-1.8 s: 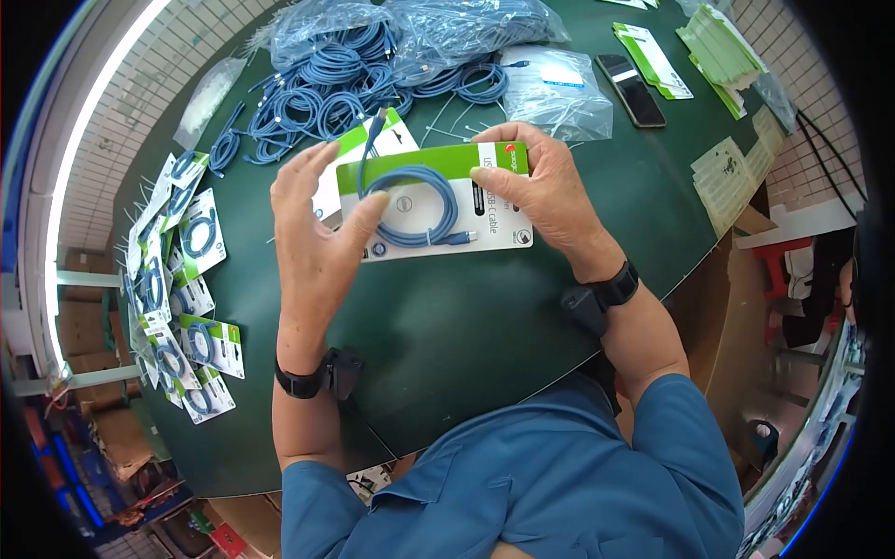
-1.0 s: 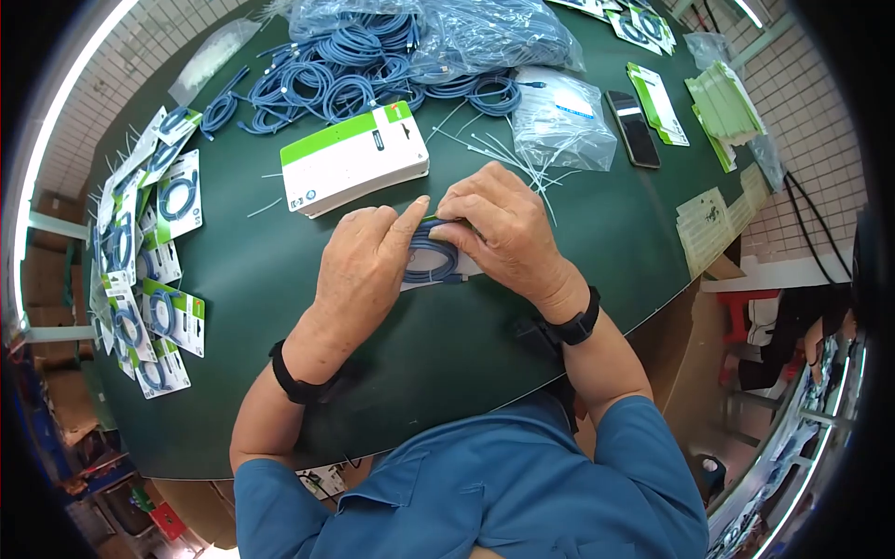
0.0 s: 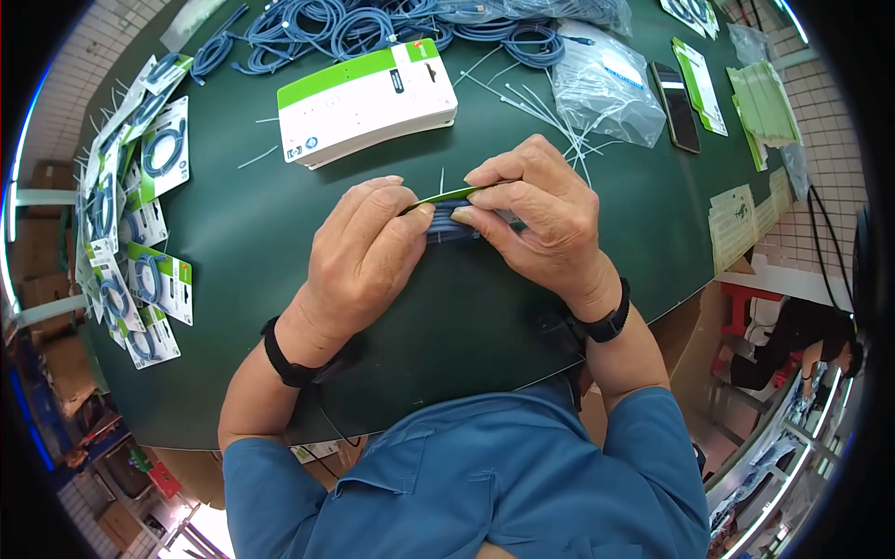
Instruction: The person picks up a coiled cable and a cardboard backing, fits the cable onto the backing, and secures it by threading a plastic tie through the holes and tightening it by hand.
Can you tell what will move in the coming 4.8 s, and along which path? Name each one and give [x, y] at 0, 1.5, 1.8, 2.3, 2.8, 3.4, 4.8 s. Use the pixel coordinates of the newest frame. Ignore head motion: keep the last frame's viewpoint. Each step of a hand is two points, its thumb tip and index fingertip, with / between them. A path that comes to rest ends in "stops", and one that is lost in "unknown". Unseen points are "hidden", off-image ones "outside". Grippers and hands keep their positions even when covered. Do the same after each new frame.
green and white cardboard backing card: [447, 201] [500, 243] [501, 244] [506, 241] [522, 235] [513, 244] [508, 246]
coiled blue USB cable: [446, 221] [476, 257] [475, 258] [480, 255] [499, 247] [488, 254] [485, 255]
white plastic zip tie: hidden hidden hidden [545, 108] [575, 101] [540, 132] [495, 173]
left hand: [418, 224]/[424, 207] [439, 251]/[446, 250] [441, 250]/[445, 249] [439, 252]/[455, 247] [460, 241]/[475, 235] [454, 245]/[462, 241] [459, 254]/[463, 244]
right hand: [466, 211]/[480, 201] [555, 133]/[563, 122] [544, 139]/[549, 133] [562, 128]/[564, 125] [579, 115]/[584, 112] [534, 134]/[536, 142] [485, 175]/[492, 186]

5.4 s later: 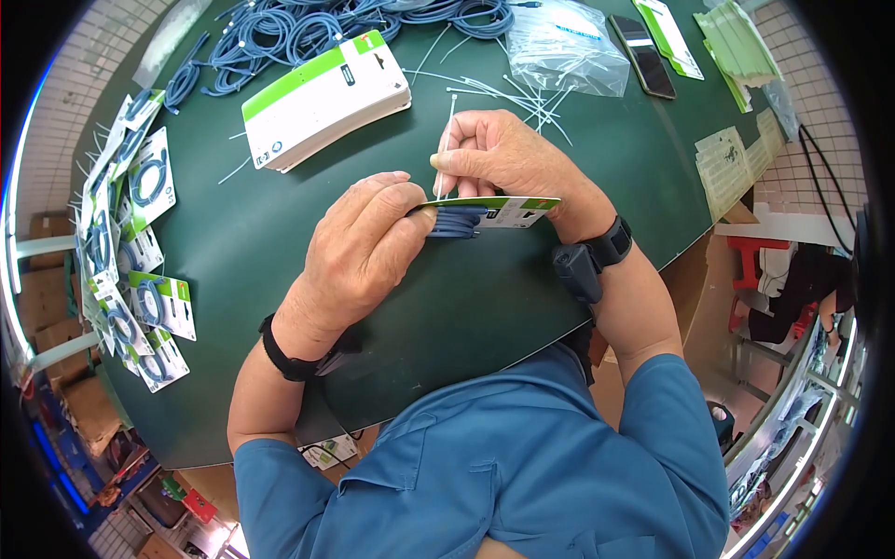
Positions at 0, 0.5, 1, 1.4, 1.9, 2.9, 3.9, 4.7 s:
green and white cardboard backing card: [471, 208] [471, 208] [471, 208] [472, 210] [472, 211] [472, 216] [429, 218] [436, 233]
coiled blue USB cable: [449, 222] [449, 222] [449, 222] [450, 224] [449, 223] [454, 231] [417, 225] [428, 233]
white plastic zip tie: [445, 147] [451, 144] [447, 147] [442, 151] [440, 157] [450, 230] [391, 154] [405, 154]
left hand: [422, 226]/[420, 214] [423, 224]/[422, 216] [423, 224]/[422, 215] [423, 224]/[422, 216] [423, 226]/[422, 217] [425, 237]/[430, 223] [393, 207]/[390, 190] [397, 214]/[398, 203]
right hand: [434, 157]/[446, 166] [437, 153]/[444, 160] [434, 158]/[443, 165] [428, 166]/[439, 170] [427, 173]/[437, 175] [434, 176]/[429, 177] [441, 162]/[448, 131] [416, 178]/[411, 158]

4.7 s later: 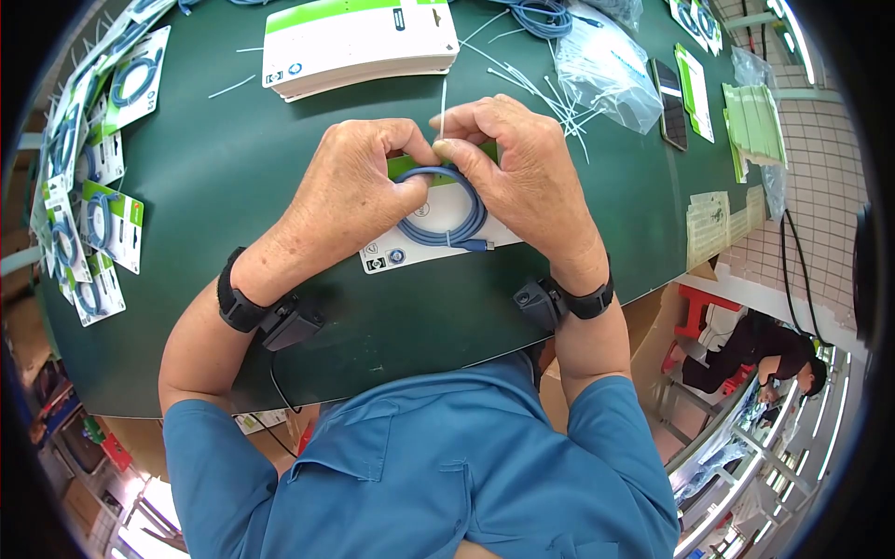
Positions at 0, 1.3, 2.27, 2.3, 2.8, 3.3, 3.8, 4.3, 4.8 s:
green and white cardboard backing card: [447, 210] [443, 216] [436, 211] [435, 211] [435, 210] [438, 196] [433, 196] [430, 196] [423, 194]
coiled blue USB cable: [439, 208] [439, 215] [433, 211] [432, 211] [432, 208] [429, 196] [428, 195] [425, 195] [420, 191]
white plastic zip tie: [443, 119] [440, 133] [448, 192] [449, 195] [452, 206] [440, 208] [440, 181] [446, 153] [447, 153]
left hand: [412, 178]/[415, 168] [422, 186]/[424, 177] [413, 180]/[435, 169] [414, 180]/[436, 169] [410, 178]/[436, 160] [408, 174]/[432, 150] [408, 167]/[431, 148] [404, 163]/[432, 148] [402, 163]/[429, 143]
right hand: [449, 146]/[451, 125] [441, 135]/[446, 123] [450, 173]/[426, 161] [451, 177]/[426, 166] [466, 198]/[449, 178] [445, 206]/[430, 186] [449, 196]/[431, 185] [448, 173]/[449, 164] [453, 174]/[464, 181]

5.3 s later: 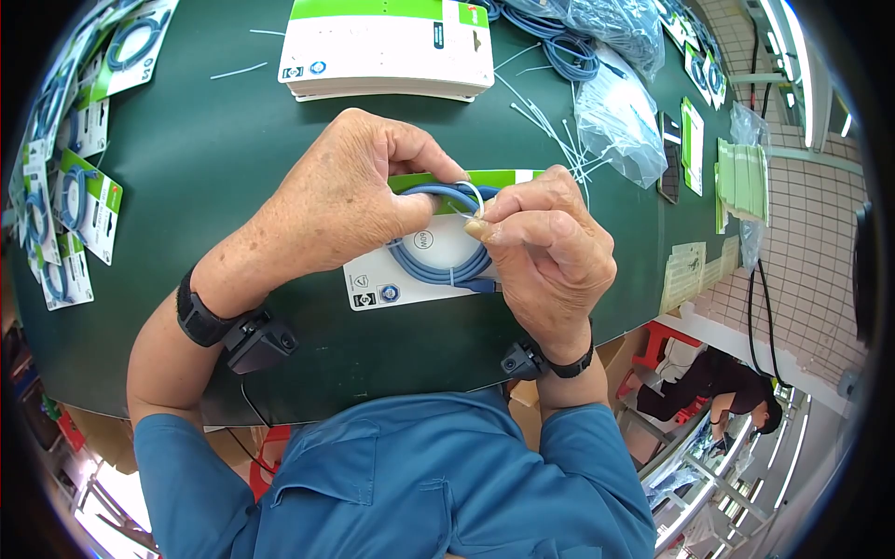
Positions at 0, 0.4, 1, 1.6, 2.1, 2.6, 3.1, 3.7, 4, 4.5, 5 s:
green and white cardboard backing card: [445, 238] [444, 238] [450, 243] [470, 232] [495, 259] [449, 234] [452, 225] [530, 254] [523, 259] [518, 254] [515, 272]
coiled blue USB cable: [441, 235] [439, 235] [442, 239] [445, 227] [464, 262] [420, 238] [427, 231] [500, 257] [493, 258] [497, 258] [495, 278]
white plastic zip tie: [480, 203] [467, 197] [464, 199] [449, 189] [467, 220] [430, 194] [446, 195] [471, 204] [481, 208] [475, 199] [466, 211]
left hand: [427, 203]/[453, 185] [425, 201]/[453, 183] [431, 209]/[459, 194] [428, 193]/[455, 180] [432, 223]/[476, 206] [411, 197]/[428, 182] [431, 185]/[434, 171] [459, 245]/[526, 224] [477, 269]/[518, 232] [472, 255]/[496, 239] [476, 292]/[500, 262]
right hand: [467, 227]/[493, 236] [461, 221]/[476, 224] [465, 225]/[454, 219] [601, 161]/[618, 136] [487, 242]/[475, 186] [475, 228]/[467, 178] [486, 228]/[482, 194] [506, 189]/[498, 183] [496, 189]/[495, 202] [483, 195]/[483, 202] [481, 211]/[479, 210]

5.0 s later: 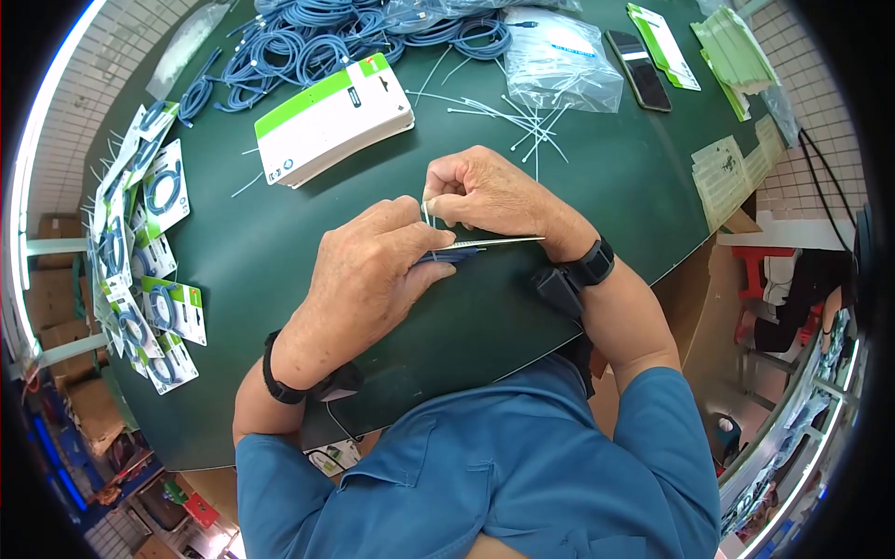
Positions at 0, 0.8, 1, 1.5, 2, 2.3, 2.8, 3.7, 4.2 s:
green and white cardboard backing card: [464, 245] [460, 240] [460, 239] [379, 134] [392, 166] [397, 177] [396, 176] [411, 194] [418, 187]
coiled blue USB cable: [447, 256] [435, 251] [439, 250] [371, 171] [397, 188] [405, 201] [406, 205] [417, 215] [421, 208]
left hand: [441, 272]/[441, 241] [430, 267]/[428, 238] [433, 263]/[430, 234] [349, 175]/[333, 157] [379, 174]/[347, 118] [406, 189]/[402, 140] [406, 177]/[390, 163] [411, 181]/[390, 175] [413, 185]/[393, 181]
right hand: [435, 209]/[440, 209] [441, 207]/[443, 210] [436, 206]/[440, 209] [494, 100]/[470, 88] [418, 163]/[408, 161] [419, 168]/[404, 162] [414, 173]/[405, 163] [414, 167]/[405, 161] [425, 155]/[417, 154]

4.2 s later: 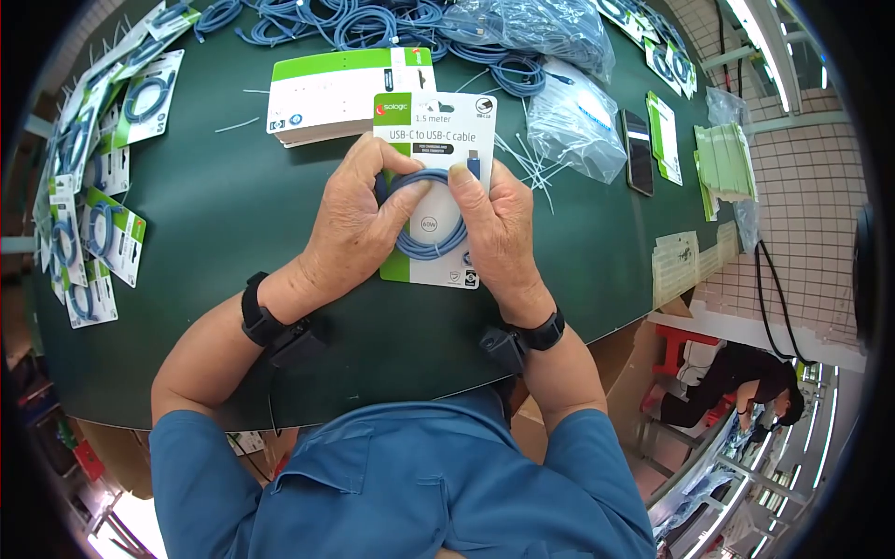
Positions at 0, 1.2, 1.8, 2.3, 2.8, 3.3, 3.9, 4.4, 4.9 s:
green and white cardboard backing card: [432, 194] [477, 168] [466, 165] [430, 173] [437, 198] [383, 203] [428, 177] [422, 185] [418, 187]
coiled blue USB cable: [428, 215] [469, 188] [461, 188] [425, 193] [423, 215] [375, 217] [429, 184] [422, 194] [420, 198]
white plastic zip tie: hidden [434, 176] [423, 179] [398, 174] [403, 193] hidden hidden hidden hidden
left hand: [428, 190]/[409, 179] [450, 217]/[452, 191] [447, 208]/[449, 193] [402, 215]/[405, 192] [400, 233]/[399, 210] [370, 215]/[370, 173] [414, 176]/[381, 73] [404, 177]/[418, 144] [410, 186]/[393, 164]
right hand: [456, 167]/[439, 161] [515, 150]/[493, 138] [498, 152]/[481, 139] [481, 173]/[512, 135] [442, 194]/[441, 183] [401, 228]/[388, 188] [458, 182]/[469, 149] [450, 193]/[461, 155] [446, 201]/[458, 163]

